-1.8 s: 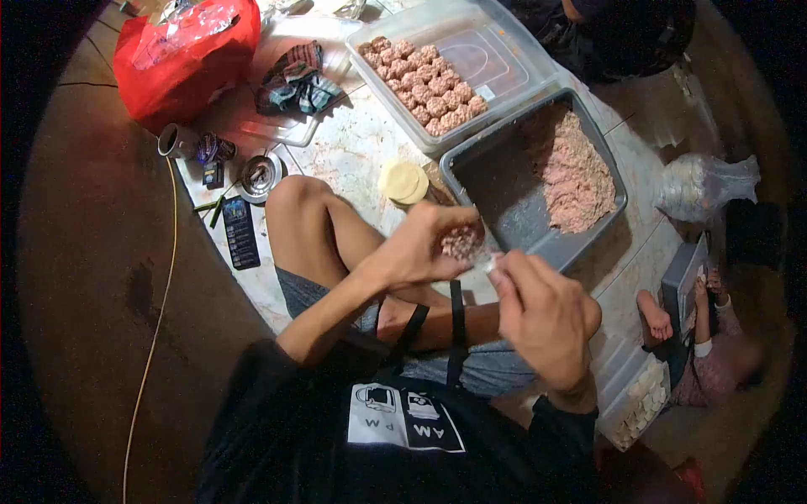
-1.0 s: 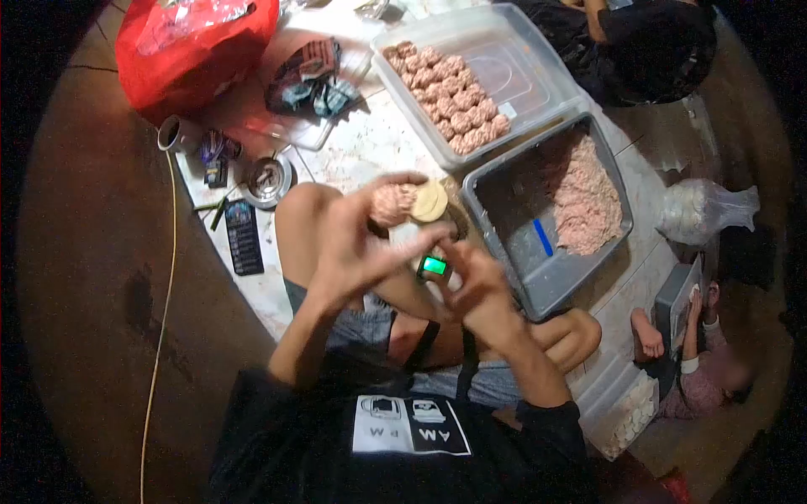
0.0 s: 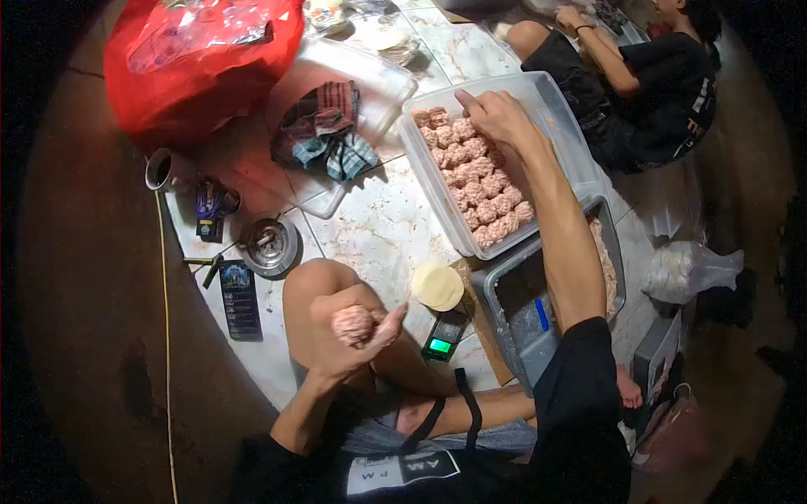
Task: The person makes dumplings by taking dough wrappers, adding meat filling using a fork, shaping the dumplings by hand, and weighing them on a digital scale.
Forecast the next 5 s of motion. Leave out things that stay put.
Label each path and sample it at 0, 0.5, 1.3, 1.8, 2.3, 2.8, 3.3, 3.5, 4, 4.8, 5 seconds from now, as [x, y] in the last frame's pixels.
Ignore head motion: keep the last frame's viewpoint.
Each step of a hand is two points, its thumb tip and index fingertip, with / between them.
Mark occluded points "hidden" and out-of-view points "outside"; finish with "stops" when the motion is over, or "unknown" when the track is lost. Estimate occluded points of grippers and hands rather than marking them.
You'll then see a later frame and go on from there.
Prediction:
blue-handled metal fork: [538, 306] [538, 306] [538, 306] [538, 306] [538, 306] [513, 322] [565, 307] [555, 300] [559, 291] [555, 272] [558, 271]
open-topped meat dumpling: [353, 324] [437, 293] [457, 109] stops
round dough wrapper for a dumpling: hidden hidden hidden hidden [433, 293] [445, 340] [487, 319] stops
left hand: [403, 320]/[381, 314] [409, 343]/[361, 252] [447, 317]/[435, 303] [454, 298]/[456, 288] [429, 285]/[428, 274] [445, 321]/[461, 292] [497, 293]/[507, 290] stops
right hand: [459, 101]/[475, 112] [434, 324]/[421, 280] [468, 96]/[490, 101] [533, 304]/[543, 300] [567, 311]/[567, 314] [508, 319]/[516, 314] [562, 310]/[565, 305] [550, 303]/[554, 299] [560, 302]/[559, 293] [559, 279]/[559, 273] [559, 281]/[558, 276]

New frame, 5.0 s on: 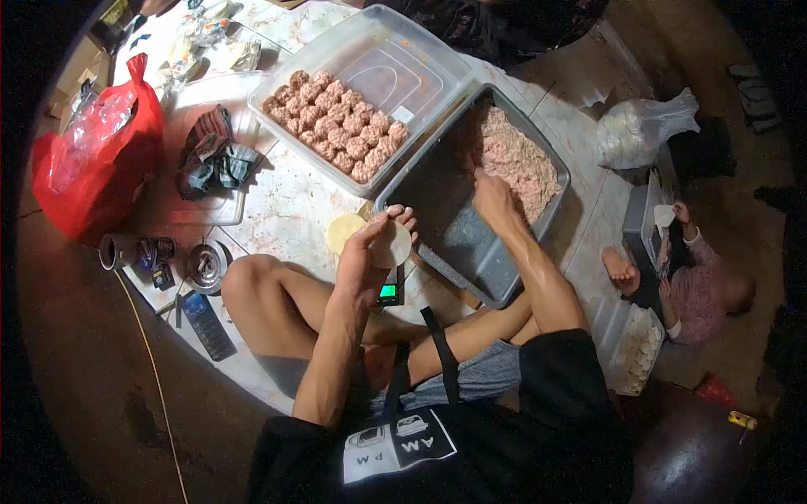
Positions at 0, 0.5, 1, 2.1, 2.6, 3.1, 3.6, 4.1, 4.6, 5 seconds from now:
blue-handled metal fork: [478, 174] [496, 201] [470, 205] [440, 281] [419, 279] [450, 282] [460, 245] [442, 277] [461, 301] [447, 303]
round dough wrapper for a dumpling: [390, 244] [390, 244] [393, 245] [368, 242] [356, 258] [372, 266] [408, 281] [414, 288] [397, 271] [395, 276]
left hand: [384, 214]/[400, 208] [382, 216]/[398, 209] [383, 213]/[401, 207] [376, 226]/[374, 215] [308, 228]/[367, 202] [318, 236]/[381, 221] [426, 283]/[418, 261] [426, 290]/[419, 265] [451, 290]/[414, 249] [447, 291]/[412, 267]
right hand: [483, 182]/[482, 179] [497, 205]/[501, 200] [468, 196]/[468, 185] [456, 291]/[457, 285] [436, 290]/[433, 282] [463, 290]/[460, 273] [441, 266]/[443, 278] [446, 285]/[436, 278] [484, 306]/[469, 283] [461, 309]/[458, 310]

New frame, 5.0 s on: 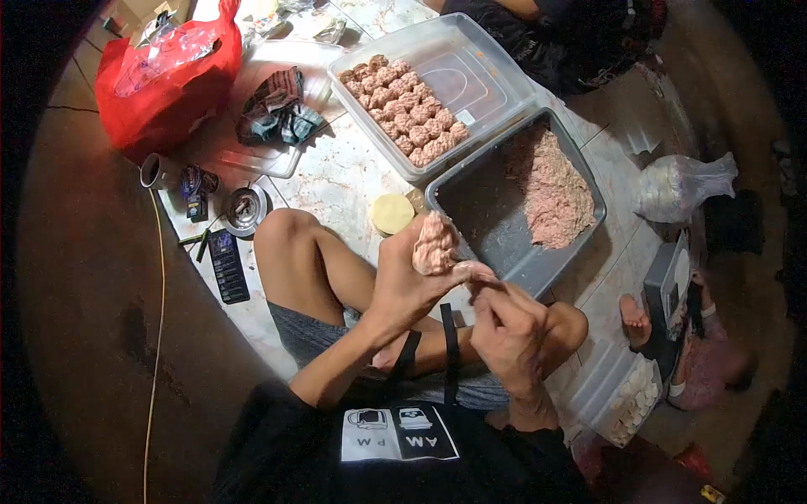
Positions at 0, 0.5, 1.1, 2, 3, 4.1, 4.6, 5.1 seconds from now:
blue-handled metal fork: [477, 285] [476, 290] [526, 266] [503, 271] [471, 292] [500, 212] [473, 282] [466, 283]
round dough wrapper for a dumpling: [435, 247] [441, 254] [439, 250] [434, 245] [440, 270] [423, 259] [422, 268] [429, 272]
left hand: [480, 271]/[453, 243] [478, 272]/[457, 249] [473, 269]/[449, 242] [461, 244]/[437, 242] [461, 262]/[440, 257] [450, 267]/[437, 247] [443, 278]/[426, 273] [456, 261]/[425, 267]
right hand: [487, 295]/[484, 296] [485, 303]/[486, 298] [526, 285]/[523, 284] [523, 286]/[523, 282] [500, 290]/[502, 295] [503, 213]/[505, 214] [490, 297]/[472, 273] [499, 307]/[489, 283]

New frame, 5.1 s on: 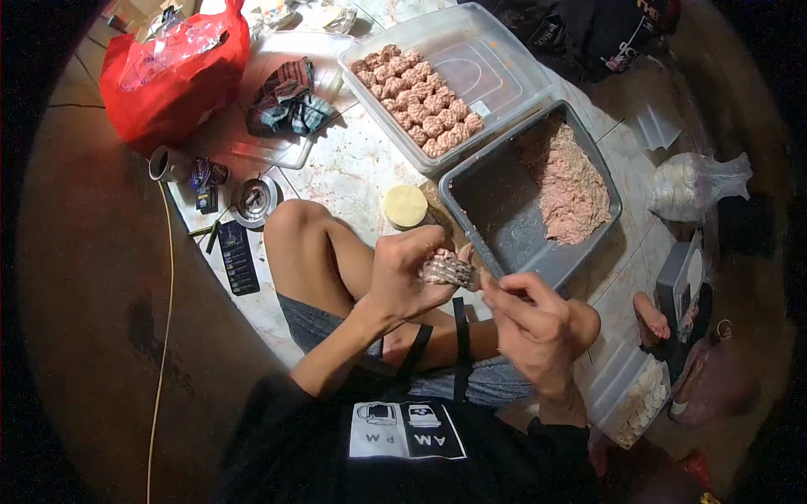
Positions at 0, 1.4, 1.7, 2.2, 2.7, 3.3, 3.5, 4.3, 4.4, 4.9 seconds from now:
blue-handled metal fork: [479, 280] [497, 268] [531, 231] [524, 233] [508, 213] [519, 226] [519, 226] [519, 226] [519, 226] [526, 199]
round dough wrapper for a dumpling: [441, 267] [423, 259] [346, 218] [405, 239] [450, 256] [459, 198] [462, 174] [410, 38] hidden hidden
round dough wrapper for a dumpling: hidden hidden hidden hidden hidden hidden hidden hidden [381, 207] [434, 245]
left hand: [469, 256]/[437, 262] [463, 272]/[443, 261] [390, 212]/[369, 213] [429, 265]/[444, 239] [426, 247]/[415, 225] [420, 204]/[409, 194] [412, 217]/[405, 196] [406, 224]/[409, 200] [391, 193]/[387, 189] [430, 224]/[444, 220]
right hand: [512, 305]/[504, 280] [532, 287]/[527, 266] [538, 237]/[535, 226] [533, 236]/[530, 227] [524, 218]/[522, 203] [440, 261]/[438, 245] [446, 201]/[447, 180] [407, 33]/[411, 31] [434, 37]/[437, 31] [528, 215]/[532, 213]

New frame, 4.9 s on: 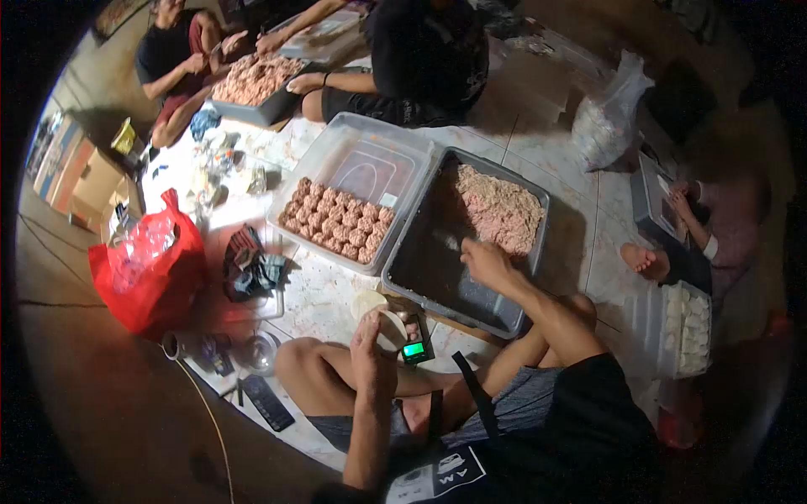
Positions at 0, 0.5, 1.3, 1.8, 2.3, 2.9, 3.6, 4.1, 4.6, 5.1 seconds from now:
blue-handled metal fork: [459, 248] [470, 216] [423, 313] [444, 261] [461, 227] [458, 279] [406, 324] [418, 297] [451, 303] [431, 328]
round dough wrapper for a dumpling: [388, 329] [414, 309] [385, 300] [349, 314] [356, 324] [374, 321] [381, 328] [396, 333] [397, 319] [402, 327]
left hand: [375, 316]/[388, 307] [405, 292]/[416, 287] [393, 285]/[395, 277] [314, 305]/[347, 289] [325, 312]/[355, 296] [343, 307]/[375, 293] [337, 319]/[387, 304] [352, 312]/[397, 302] [414, 324]/[396, 302] [432, 332]/[410, 310]
right hand: [468, 259]/[471, 255] [473, 227]/[469, 221] [427, 319]/[419, 307] [453, 270]/[450, 260] [468, 228]/[465, 224] [471, 285]/[463, 277] [420, 335]/[414, 328] [413, 317]/[424, 309] [454, 309]/[451, 309] [446, 335]/[436, 326]

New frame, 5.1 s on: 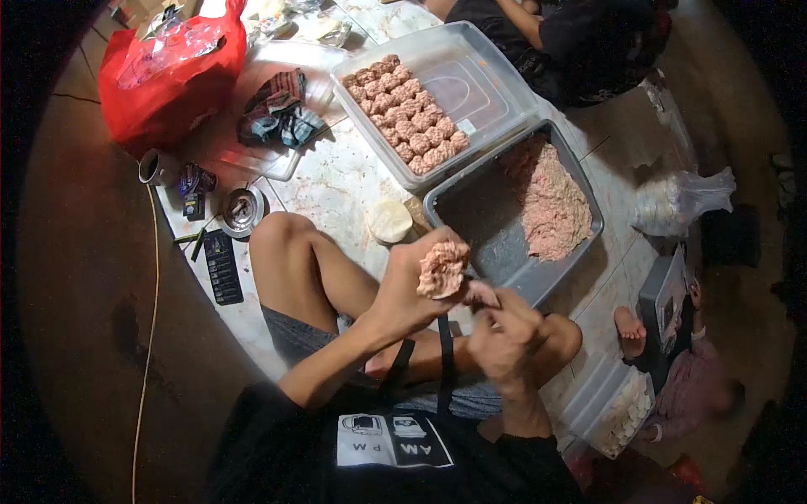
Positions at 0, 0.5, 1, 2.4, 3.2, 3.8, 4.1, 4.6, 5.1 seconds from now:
blue-handled metal fork: [472, 287] [470, 313] [492, 287] [587, 257] [464, 285] [472, 288] [545, 252] [562, 257] [535, 248]
round dough wrapper for a dumpling: [443, 270] [439, 275] [440, 257] [432, 258] [437, 262] [436, 264] [434, 256] [420, 249] [352, 250]
left hand: [472, 293]/[461, 257] [475, 292]/[454, 266] [461, 284]/[442, 256] [471, 274]/[447, 277] [443, 252]/[432, 245] [442, 275]/[428, 257] [458, 275]/[437, 254] [440, 259]/[418, 251] [398, 243]/[380, 242]
right hand: [481, 303]/[477, 288] [474, 310]/[472, 311] [498, 296]/[496, 297] [581, 254]/[582, 256] [470, 290]/[472, 282] [482, 295]/[487, 283] [549, 256]/[550, 253] [562, 250]/[564, 246] [535, 260]/[537, 251]

